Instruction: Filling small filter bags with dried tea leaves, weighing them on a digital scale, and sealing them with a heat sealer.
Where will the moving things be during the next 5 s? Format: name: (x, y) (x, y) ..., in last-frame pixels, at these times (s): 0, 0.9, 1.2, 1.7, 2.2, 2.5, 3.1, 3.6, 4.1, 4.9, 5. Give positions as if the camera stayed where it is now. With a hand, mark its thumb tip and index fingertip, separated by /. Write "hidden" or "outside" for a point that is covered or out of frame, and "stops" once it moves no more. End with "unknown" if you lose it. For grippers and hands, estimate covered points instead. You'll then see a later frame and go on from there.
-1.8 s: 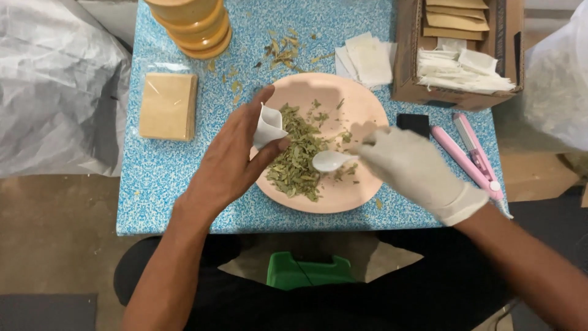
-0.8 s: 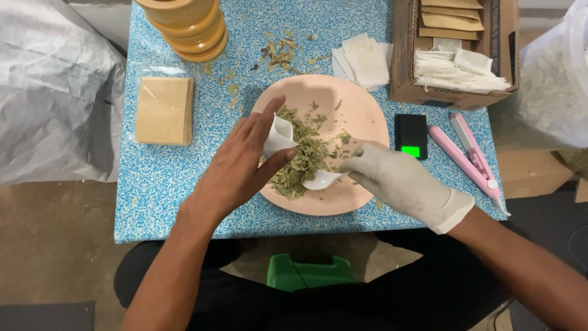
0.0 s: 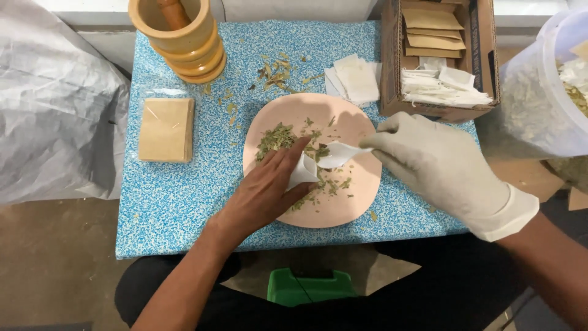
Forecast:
small white filter bag: (303, 171) (296, 162) (269, 146) (274, 149) (297, 163) (300, 166) (289, 153) (309, 164) (411, 127) (416, 132) (416, 132)
white plastic spoon: (349, 152) (342, 130) (347, 132) (327, 156) (348, 132) (332, 143) (336, 152) (334, 165) (333, 178) stops
left hand: (312, 187)/(306, 137) (307, 180)/(295, 127) (285, 162)/(267, 106) (291, 165)/(273, 112) (308, 180)/(296, 127) (313, 181)/(299, 129) (305, 168)/(278, 113) (320, 177)/(296, 120) (289, 154)/(236, 86) (281, 153)/(240, 88) (280, 153)/(241, 89)
right hand: (378, 154)/(366, 142) (382, 129)/(356, 112) (362, 129)/(361, 131) (340, 155)/(334, 150) (373, 135)/(363, 122) (362, 143)/(350, 133) (346, 161)/(346, 154) (317, 181)/(319, 161) (422, 128)/(424, 123) (423, 137)/(424, 125) (421, 136)/(424, 124)

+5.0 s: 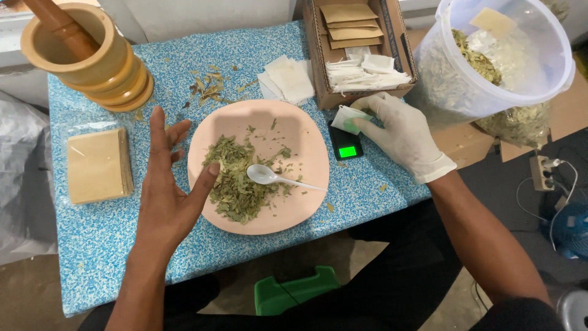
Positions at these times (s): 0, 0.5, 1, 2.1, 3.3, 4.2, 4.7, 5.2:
small white filter bag: (349, 120) (349, 120) (351, 117) (347, 120) (348, 142) (348, 143) (347, 147) (349, 148)
left hand: (212, 166)/(152, 110) (218, 168)/(170, 112) (217, 171)/(174, 114) stops
right hand: (355, 122)/(355, 111) (350, 120)/(350, 110) (360, 113)/(357, 108) (356, 119)/(354, 104) (378, 153)/(354, 118) (367, 163)/(363, 150) (363, 158)/(369, 163) (365, 157)/(376, 163)

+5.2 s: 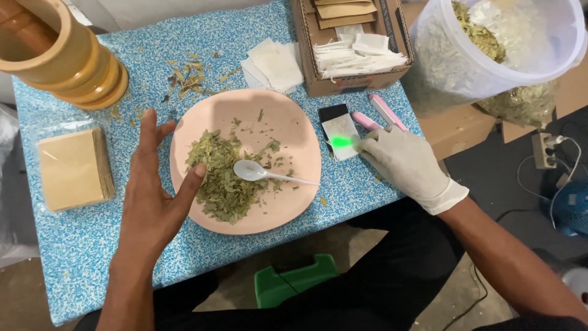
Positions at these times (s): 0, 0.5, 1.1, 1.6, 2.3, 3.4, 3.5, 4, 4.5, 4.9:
small white filter bag: (342, 137) (339, 122) (328, 119) (247, 174) (204, 151) (240, 159) (239, 161) (242, 163) (240, 147) (230, 137)
pink clamp heat sealer: (380, 120) (380, 120) (380, 120) (380, 120) hidden (276, 158) (261, 159) (236, 147) (249, 139) (247, 133)
left hand: (200, 170)/(146, 112) (200, 171)/(146, 112) (216, 174)/(194, 126) (246, 194)/(263, 175) (206, 167)/(206, 163) (234, 180)/(233, 149) (236, 183)/(240, 169) (236, 177)/(231, 141) (240, 159)/(234, 132) (227, 144)/(223, 114)
right hand: (359, 146)/(371, 153) (359, 113)/(364, 109) (355, 110)/(353, 113) (264, 153)/(240, 128) (327, 120)/(321, 100) (290, 164)/(260, 128) (274, 167)/(256, 130) (248, 154)/(230, 137) (260, 157)/(248, 128) (271, 154)/(248, 116)

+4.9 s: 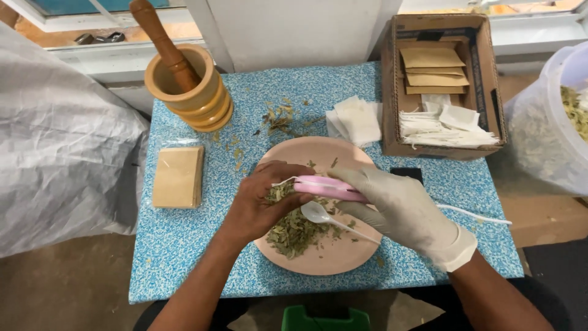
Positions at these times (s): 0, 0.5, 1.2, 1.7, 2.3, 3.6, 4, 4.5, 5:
small white filter bag: (312, 185) (309, 187) (310, 195) (305, 191) (305, 195) stops
pink clamp heat sealer: (333, 188) (326, 191) (325, 192) (330, 187) (326, 197) (325, 197) (320, 202) stops
left hand: (309, 191)/(312, 165) (304, 194)/(306, 169) (302, 193)/(298, 176) (309, 203)/(312, 188) (307, 207)/(310, 188) (299, 200)/(302, 186) (305, 203)/(308, 192) stops
right hand: (344, 206)/(330, 167) (334, 204)/(319, 170) (327, 206)/(317, 174) (327, 194)/(323, 184) (323, 210)/(314, 178) (324, 205)/(314, 175) (313, 214)/(304, 177) (314, 214)/(309, 176) (318, 219)/(315, 181)

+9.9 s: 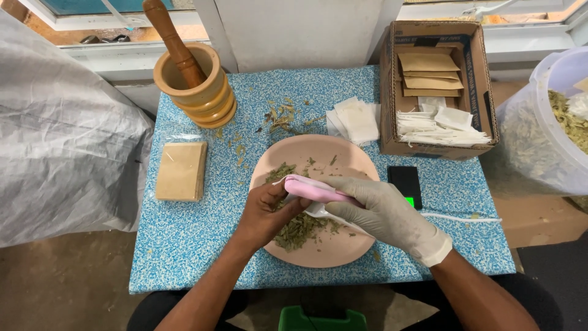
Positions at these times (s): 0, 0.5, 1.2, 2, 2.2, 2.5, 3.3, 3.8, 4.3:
small white filter bag: (301, 191) (301, 192) (301, 194) (302, 193) (302, 193) (302, 193) (303, 189) (293, 181) (293, 181)
pink clamp heat sealer: (321, 190) (320, 190) (319, 190) (320, 189) (320, 189) (320, 190) (338, 199) (450, 188) (451, 189)
left hand: (310, 202)/(313, 188) (310, 202)/(314, 188) (310, 202)/(314, 187) (309, 202)/(314, 186) (309, 202)/(314, 186) (308, 202)/(313, 187) (304, 199)/(308, 187) (292, 187)/(295, 184) (292, 190)/(295, 178)
right hand: (321, 207)/(314, 177) (317, 208)/(312, 174) (316, 206)/(314, 176) (316, 206)/(313, 171) (316, 207)/(314, 172) (315, 207)/(311, 172) (338, 212)/(330, 179) (447, 210)/(457, 178) (444, 209)/(467, 197)

